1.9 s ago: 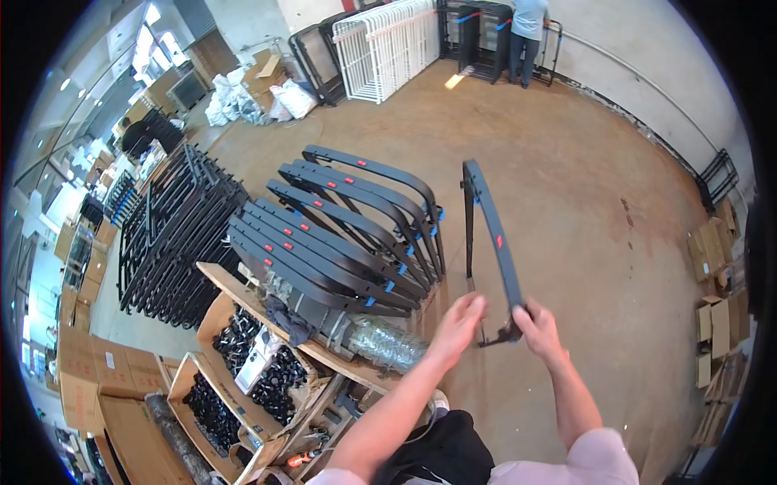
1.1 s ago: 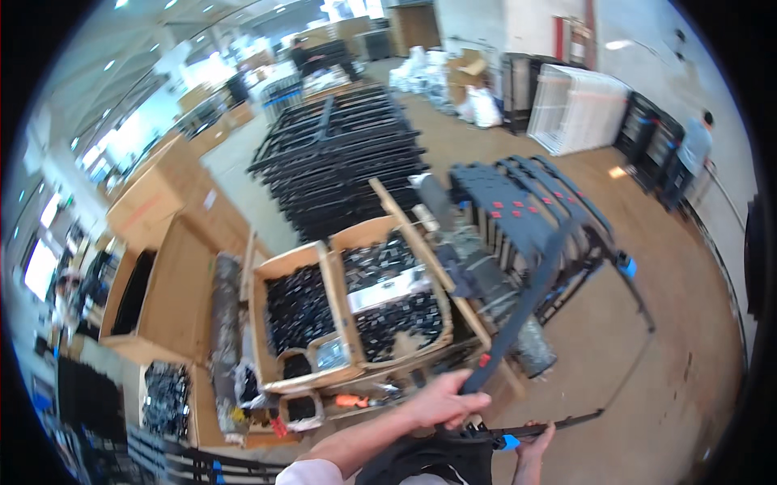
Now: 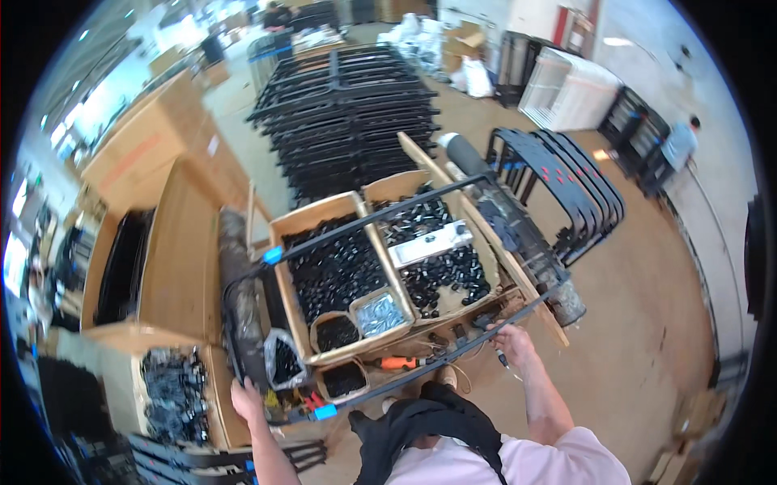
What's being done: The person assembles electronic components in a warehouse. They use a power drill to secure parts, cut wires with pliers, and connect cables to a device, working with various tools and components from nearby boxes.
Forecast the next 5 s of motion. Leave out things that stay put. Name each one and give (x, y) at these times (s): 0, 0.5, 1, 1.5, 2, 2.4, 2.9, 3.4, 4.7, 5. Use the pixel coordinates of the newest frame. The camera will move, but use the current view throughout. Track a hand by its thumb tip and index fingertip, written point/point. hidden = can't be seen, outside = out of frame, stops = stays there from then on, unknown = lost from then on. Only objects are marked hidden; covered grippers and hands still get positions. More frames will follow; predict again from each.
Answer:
black metal frame with blue tape: (382, 301) (379, 298) (405, 305) stops
black pneumatic drill: (488, 330) (474, 332) (536, 346) (597, 281) (590, 280) (587, 281) (590, 283) (589, 251) (501, 154) (499, 155)
left hand: (246, 379)/(240, 381) (230, 374)/(221, 371) (462, 286)/(464, 284) (607, 264)/(604, 273) (598, 266)/(596, 271) (595, 265)/(593, 272) (598, 266)/(598, 273) (597, 232)/(595, 242) (503, 136)/(505, 145) (501, 137)/(504, 145)
right hand: (501, 324)/(496, 324) (475, 336)/(484, 329) (538, 354)/(544, 355) (595, 288)/(599, 294) (590, 287)/(596, 286) (589, 291)/(590, 292) (587, 297)/(589, 300) (586, 263)/(588, 268) (504, 163)/(511, 171) (500, 166)/(507, 174)

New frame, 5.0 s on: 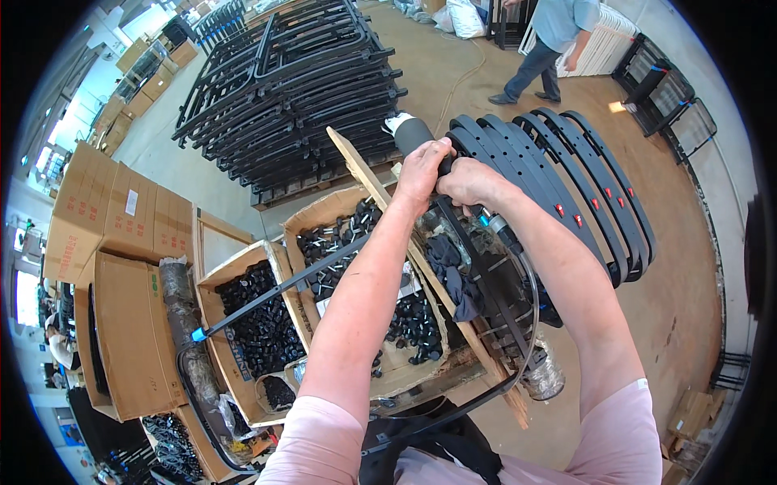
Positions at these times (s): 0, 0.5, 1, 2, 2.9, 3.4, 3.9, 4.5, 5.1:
black pneumatic drill: (446, 167) (450, 165) (386, 199) (264, 271) (247, 287) (369, 482) (361, 478) (365, 471) (380, 467)
left hand: (446, 140)/(452, 152) (450, 139)/(458, 152) (376, 168)/(390, 179) (249, 246)/(264, 252) (230, 267)/(244, 273) (370, 476)/(381, 473) (358, 472)/(369, 466) (365, 467)/(371, 459) (374, 466)/(384, 456)
right hand: (444, 192)/(457, 203) (450, 193)/(453, 195) (389, 230)/(404, 233) (263, 288)/(281, 291) (260, 311)/(275, 309) outside outside/(387, 484) outside/(381, 471) (391, 477)/(393, 472)

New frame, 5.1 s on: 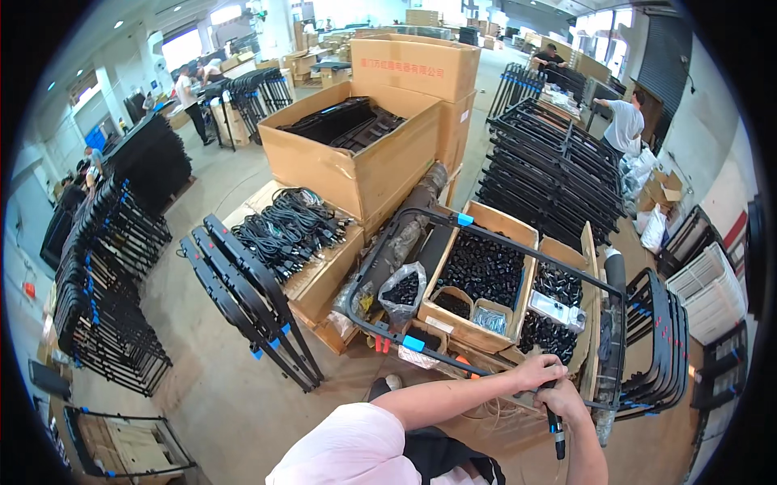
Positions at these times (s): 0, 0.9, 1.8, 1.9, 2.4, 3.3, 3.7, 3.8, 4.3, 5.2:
black pneumatic drill: (548, 386) (467, 304) (445, 268) (445, 268) (446, 265) (442, 269) (453, 275) (454, 274) (454, 274) (456, 268)
left hand: (566, 370)/(560, 376) (473, 284)/(469, 307) (449, 254)/(436, 265) (449, 254)/(436, 265) (450, 251)/(434, 259) (450, 257)/(430, 260) (460, 264)/(441, 265) (461, 263)/(442, 264) (461, 261)/(442, 261) (464, 256)/(444, 256)
right hand: (541, 403)/(543, 401) (466, 325)/(479, 298) (440, 285)/(456, 262) (441, 284)/(456, 262) (439, 279)/(455, 259) (437, 285)/(447, 270) (452, 293)/(465, 271) (452, 292)/(466, 271) (452, 291)/(465, 271) (455, 284)/(462, 264)

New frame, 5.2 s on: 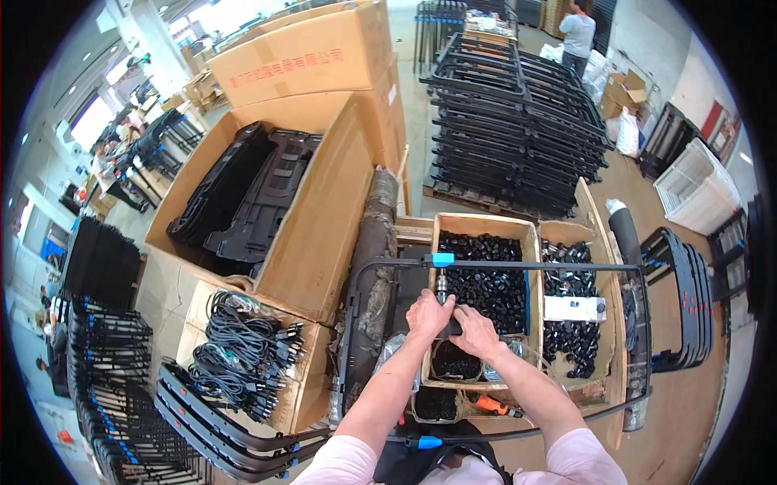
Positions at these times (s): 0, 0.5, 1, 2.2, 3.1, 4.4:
black pneumatic drill: (448, 315) (454, 318) (452, 332) (413, 475) (416, 462) (428, 472)
left hand: (454, 298)/(429, 301) (458, 302)/(435, 303) (458, 315)/(434, 315) (414, 465)/(409, 465) (419, 452)/(408, 450) (430, 462)/(423, 462)
right hand: (452, 337)/(454, 310) (456, 342)/(456, 317) (456, 353)/(458, 330) outside/(427, 472) (420, 482)/(431, 458) outside/(440, 475)

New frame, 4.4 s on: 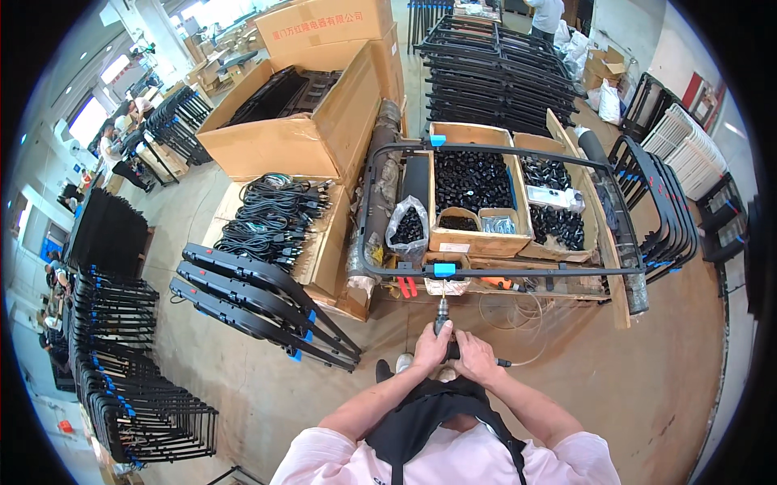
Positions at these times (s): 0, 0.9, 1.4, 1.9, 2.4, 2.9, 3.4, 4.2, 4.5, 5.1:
black pneumatic drill: (447, 337) (448, 331) (450, 322) (449, 328) (448, 339) (538, 324) (557, 294) (589, 285) hidden hidden
black round threaded foot: hidden hidden hidden hidden hidden hidden hidden (554, 222) (559, 216) (592, 159)
left hand: (447, 323)/(440, 333) (451, 314)/(440, 323) (453, 307)/(440, 315) (453, 312)/(441, 320) (452, 326)/(442, 334) (532, 297)/(530, 295) (527, 254)/(523, 250) (553, 222)/(554, 221) (561, 215)/(563, 218) (596, 161)/(592, 160)
right hand: (454, 359)/(459, 336) (457, 352)/(462, 323) (458, 347)/(462, 317) (456, 351)/(459, 332) (458, 362)/(457, 340) (536, 339)/(549, 324) (561, 303)/(571, 287) (565, 253)/(562, 254) (523, 264)/(521, 265) (614, 251)/(613, 255)

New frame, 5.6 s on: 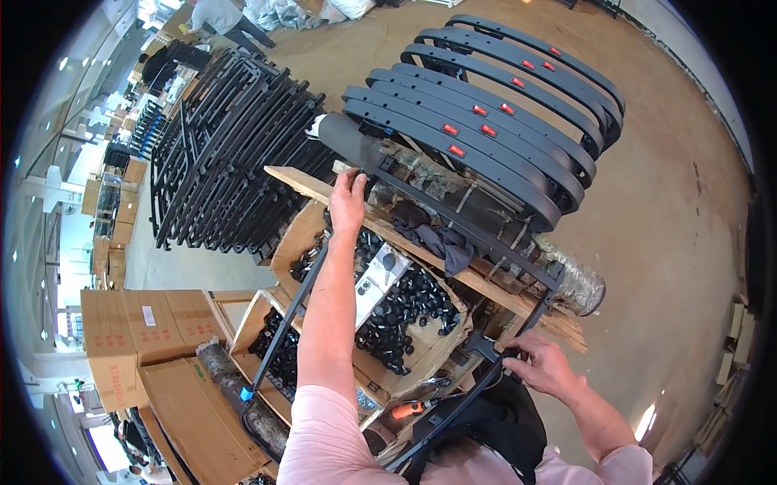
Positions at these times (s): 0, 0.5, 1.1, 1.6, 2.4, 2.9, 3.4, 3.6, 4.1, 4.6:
black round threaded foot: (511, 353) (526, 336) (557, 301) (554, 298) (555, 299) (562, 294) (560, 291) stops
left hand: (362, 175)/(357, 171) (369, 178)/(369, 164) (358, 175)/(368, 165) (368, 175)/(368, 165) (376, 173)/(372, 163) (374, 173)/(372, 162) (373, 174)/(369, 161) (379, 175)/(363, 155) (327, 173)/(302, 169) (353, 170)/(337, 183)
right hand: (508, 365)/(509, 348) (528, 348)/(525, 328) (559, 314)/(558, 296) (550, 302)/(560, 285) (545, 308)/(569, 286) (579, 309)/(582, 303) (566, 303)/(576, 292) (554, 298)/(570, 290) stops

